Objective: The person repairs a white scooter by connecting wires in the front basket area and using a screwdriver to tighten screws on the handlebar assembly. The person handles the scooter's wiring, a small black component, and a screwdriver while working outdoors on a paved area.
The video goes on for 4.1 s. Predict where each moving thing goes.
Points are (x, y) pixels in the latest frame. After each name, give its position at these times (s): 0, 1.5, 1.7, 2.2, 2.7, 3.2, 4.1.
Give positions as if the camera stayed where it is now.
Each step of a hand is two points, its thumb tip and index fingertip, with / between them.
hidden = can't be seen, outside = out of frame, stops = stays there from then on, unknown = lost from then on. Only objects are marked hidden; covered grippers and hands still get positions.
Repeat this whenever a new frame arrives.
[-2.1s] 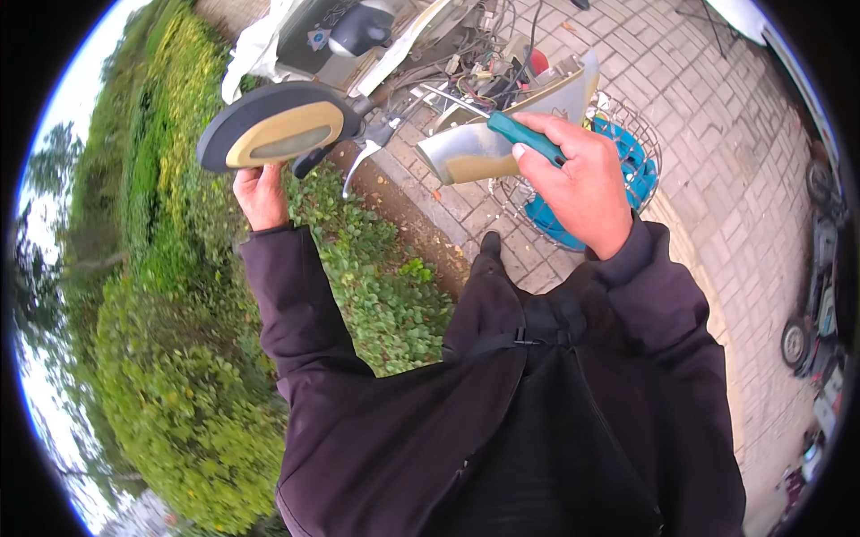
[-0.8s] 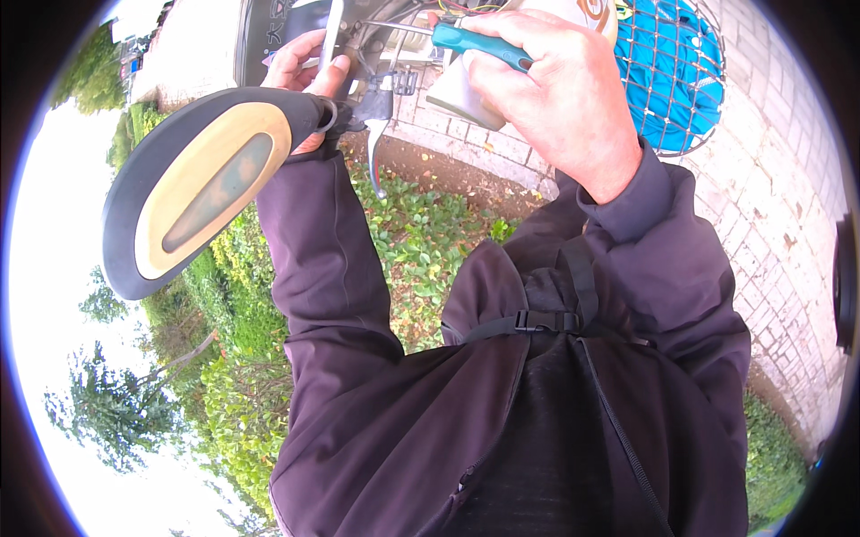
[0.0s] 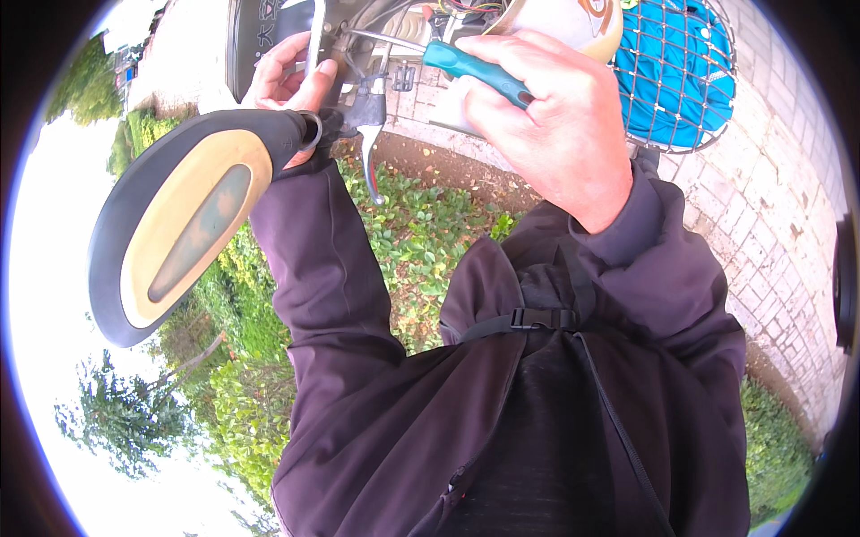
teal-handled screwdriver: (441, 55) (442, 45) (437, 32) (428, 44) (434, 35) (435, 29) (437, 16)
silver scooter dashboard cover: (317, 30) (321, 12) (321, 12) (323, 19) outside stops
left hand: (327, 64)/(309, 36) (330, 67)/(310, 34) (330, 66)/(310, 34) (327, 70)/(319, 37) (254, 147)/(242, 131) (382, 48)/(407, 29) (398, 13)/(423, 8)
right hand: (480, 84)/(466, 41) (475, 70)/(471, 47) (478, 53)/(465, 20) (481, 73)/(475, 42) (448, 64)/(462, 42) (440, 67)/(421, 44) (464, 13)/outside

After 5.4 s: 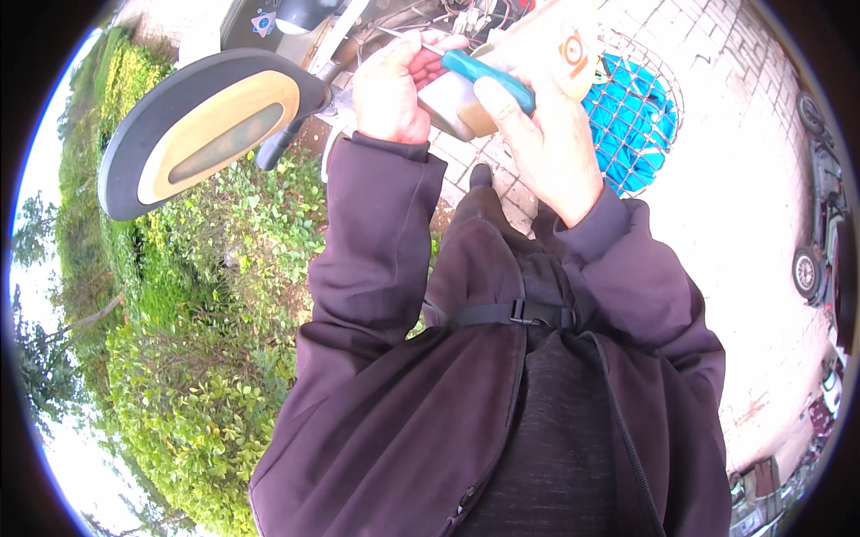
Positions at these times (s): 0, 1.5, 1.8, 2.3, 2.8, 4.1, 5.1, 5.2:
silver scooter dashboard cover: (343, 30) outside outside outside outside outside outside outside
left hand: (406, 34)/(432, 37) outside outside outside outside outside outside outside
right hand: (487, 93)/(502, 75) (487, 97)/(513, 74) (485, 93)/(519, 64) (484, 92)/(513, 66) (480, 100)/(512, 67) (486, 81)/(508, 55) (503, 115)/(514, 80) (505, 114)/(517, 81)

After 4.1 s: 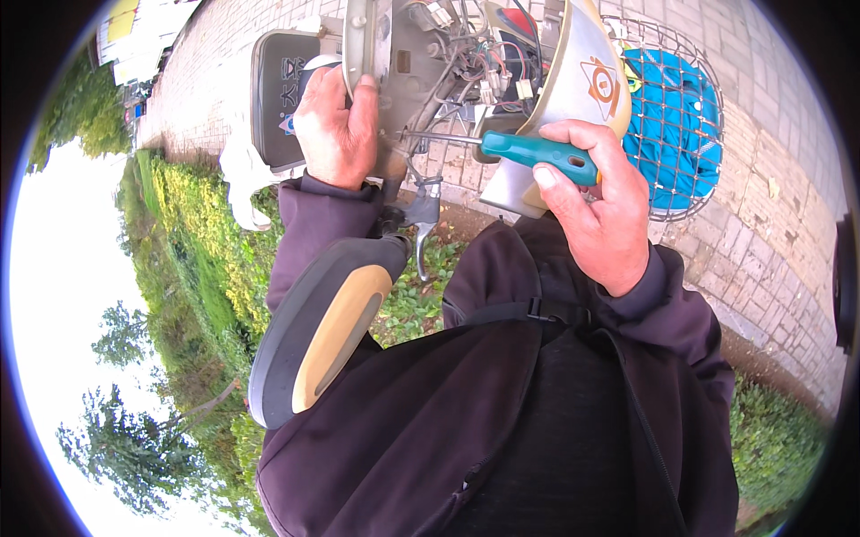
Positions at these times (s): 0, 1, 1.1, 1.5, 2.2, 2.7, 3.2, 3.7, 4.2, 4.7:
teal-handled screwdriver: (499, 144) (518, 147) (517, 146) (520, 148) (521, 150) (525, 150) (533, 150) (571, 133) (525, 97) (651, 110)
silver scooter dashboard cover: (367, 40) (363, 44) (364, 43) (365, 45) (364, 43) (368, 47) (366, 50) (352, 50) (353, 41) (353, 41)
left hand: (367, 83)/(366, 79) (356, 85)/(357, 78) (357, 85)/(356, 77) (351, 90)/(351, 89) (356, 98)/(355, 92) (358, 95)/(356, 93) (366, 108)/(351, 92) (339, 123)/(310, 101) (411, 144)/(412, 124) (415, 147)/(417, 128)
right hand: (541, 167)/(550, 132) (566, 186)/(564, 147) (568, 185)/(566, 147) (572, 184)/(573, 145) (570, 188)/(572, 151) (575, 185)/(578, 146) (583, 181)/(587, 144) (636, 155)/(627, 127) (497, 115)/(482, 116) (427, 128)/(436, 120)

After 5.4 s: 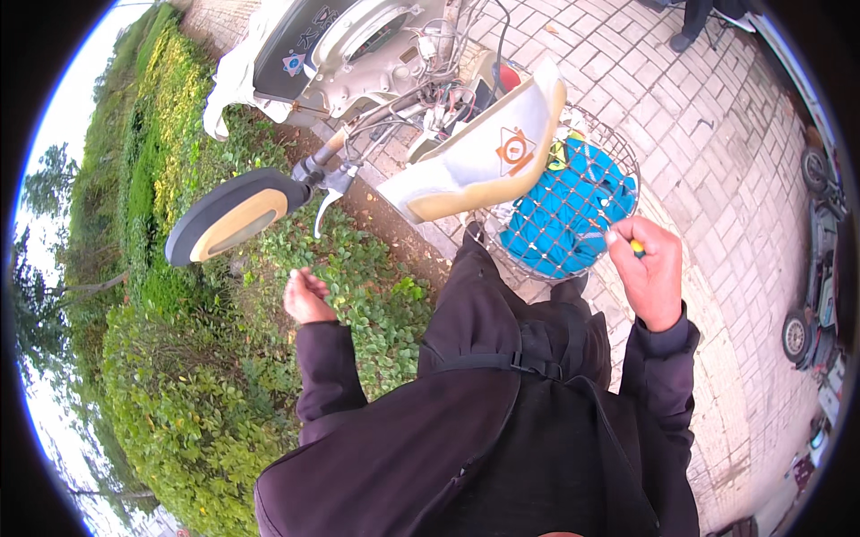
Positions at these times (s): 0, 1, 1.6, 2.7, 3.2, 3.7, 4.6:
teal-handled screwdriver: (629, 243) (733, 245) (711, 106) outside (452, 40) (435, 113) (410, 15)
left hand: (291, 271)/(305, 271) (716, 230)/(723, 237) (691, 96)/(701, 101) outside (615, 45)/(609, 48) outside (580, 8)/(578, 13)
right hand: (613, 236)/(618, 244) (728, 249)/(731, 243) (714, 112)/(708, 103) outside (457, 39)/(457, 40) (460, 110)/(458, 109) (400, 45)/(402, 43)

